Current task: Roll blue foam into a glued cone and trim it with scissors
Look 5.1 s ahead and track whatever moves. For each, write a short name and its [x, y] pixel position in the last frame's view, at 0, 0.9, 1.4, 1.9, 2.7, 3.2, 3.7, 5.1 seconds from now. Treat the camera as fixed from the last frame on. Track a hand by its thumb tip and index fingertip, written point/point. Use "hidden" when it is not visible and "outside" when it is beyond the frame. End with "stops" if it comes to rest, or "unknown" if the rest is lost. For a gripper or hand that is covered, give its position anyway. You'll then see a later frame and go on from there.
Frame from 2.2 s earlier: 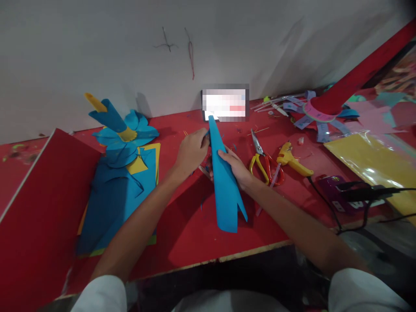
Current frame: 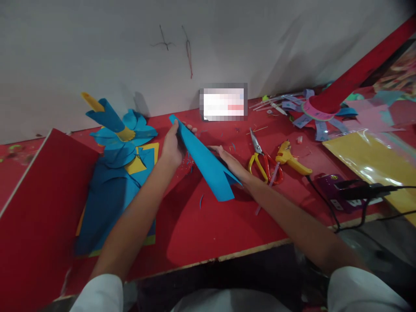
blue foam sheet cone: [207, 165] [210, 174] [202, 168] [184, 152] [191, 155] [194, 156] [194, 156] [197, 157]
left hand: [178, 117]/[185, 125] [200, 123]/[203, 121] [178, 116]/[184, 117] [139, 113]/[145, 112] [150, 115]/[156, 114] [155, 116]/[162, 117] [154, 115]/[162, 114] [159, 116]/[167, 117]
right hand: [216, 145]/[204, 148] [206, 162]/[202, 152] [212, 152]/[204, 156] [222, 159]/[229, 175] [207, 180]/[197, 173] [207, 181]/[198, 173] stops

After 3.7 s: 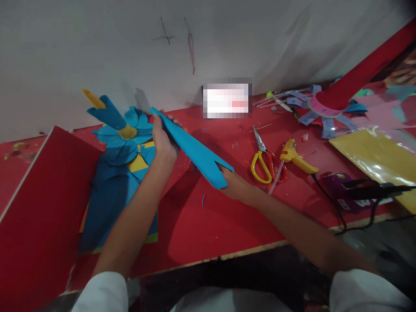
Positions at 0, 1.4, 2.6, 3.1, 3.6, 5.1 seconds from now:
blue foam sheet cone: [196, 153] [199, 154] [214, 182] [215, 177] [212, 180] [200, 196]
yellow hot glue gun: [293, 155] [293, 155] [293, 155] [293, 155] [293, 155] [290, 141]
left hand: [155, 112]/[163, 111] [161, 113]/[168, 114] [201, 123]/[210, 134] [189, 125]/[197, 135] [201, 122]/[211, 130] [188, 133]/[196, 148]
right hand: [212, 178]/[201, 171] [209, 177]/[201, 174] [205, 159]/[205, 153] [207, 157]/[207, 151] [205, 160]/[202, 151] [293, 154]/[295, 141]

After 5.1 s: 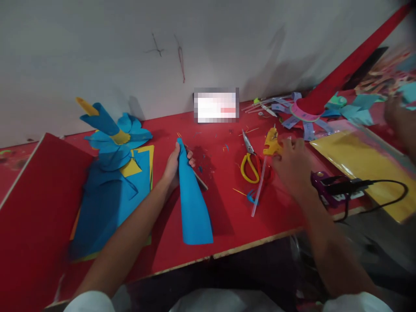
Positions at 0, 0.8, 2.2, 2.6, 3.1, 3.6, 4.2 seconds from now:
blue foam sheet cone: [192, 198] [189, 201] [176, 215] [175, 216] [181, 214] [177, 190] [191, 180]
yellow hot glue gun: [274, 144] [211, 141] [217, 143] [217, 143] [217, 143] [203, 155] [197, 154]
left hand: [179, 139]/[187, 153] [180, 141]/[193, 145] [209, 153]/[208, 160] [206, 149]/[205, 159] [206, 156]/[208, 159] [178, 135]/[186, 139] [160, 130]/[166, 137]
right hand: [278, 156]/[278, 144] [209, 146]/[211, 140] [205, 151]/[211, 146] [206, 150]/[212, 147] [206, 150]/[212, 147] [216, 163]/[207, 152] [193, 171]/[186, 161]

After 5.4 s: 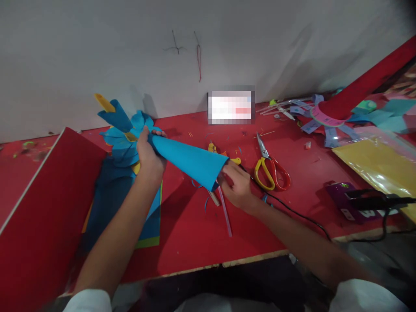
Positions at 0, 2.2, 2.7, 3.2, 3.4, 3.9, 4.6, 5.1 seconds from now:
blue foam sheet cone: [187, 159] [199, 180] [208, 190] [208, 191] [207, 197] [207, 203] [213, 200] [214, 203]
left hand: [147, 125]/[150, 132] [181, 127]/[180, 132] [213, 141]/[202, 138] [208, 140]/[205, 137] [213, 143]/[211, 156] [213, 157]/[215, 159] [214, 152]/[213, 154] [220, 152]/[219, 156]
right hand: [220, 175]/[217, 180] [224, 156]/[220, 161] [201, 178]/[199, 169] [204, 174]/[202, 160] [206, 173]/[205, 161] [212, 167]/[211, 162] stops

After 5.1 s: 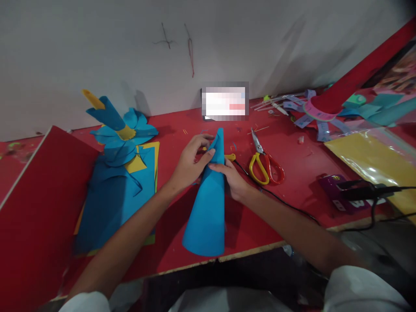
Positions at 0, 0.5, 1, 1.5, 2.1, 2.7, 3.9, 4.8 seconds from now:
blue foam sheet cone: [209, 199] [215, 210] [209, 194] [210, 192] [206, 200] [208, 198] [193, 166] [193, 167]
left hand: [213, 148]/[213, 151] [215, 146]/[212, 148] [202, 141]/[202, 143] [200, 137]/[197, 141] [195, 126]/[187, 145] [196, 130]/[187, 142] [156, 123]/[158, 139] [153, 119]/[155, 135]
right hand: [206, 165]/[207, 158] [204, 167]/[200, 166] unknown

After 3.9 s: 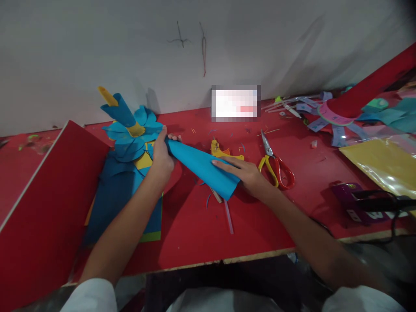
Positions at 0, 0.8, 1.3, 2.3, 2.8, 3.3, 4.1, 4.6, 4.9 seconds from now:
blue foam sheet cone: [202, 166] [201, 166] [202, 166] [201, 167] [201, 163] [210, 160] [200, 162] [199, 166] [198, 166]
left hand: [166, 121]/[168, 137] [165, 116]/[166, 133] [168, 118]/[170, 136] [167, 116]/[168, 130] [148, 107]/[153, 125] [162, 112]/[166, 127] [155, 110]/[156, 126] [161, 112]/[161, 126] [166, 113]/[164, 131]
right hand: [228, 173]/[214, 164] [224, 177]/[213, 161] [229, 173]/[212, 166] [225, 176]/[211, 168] [221, 173]/[215, 154] [231, 161]/[221, 156] [227, 165]/[217, 154] [230, 173]/[213, 166] [232, 174]/[213, 169]

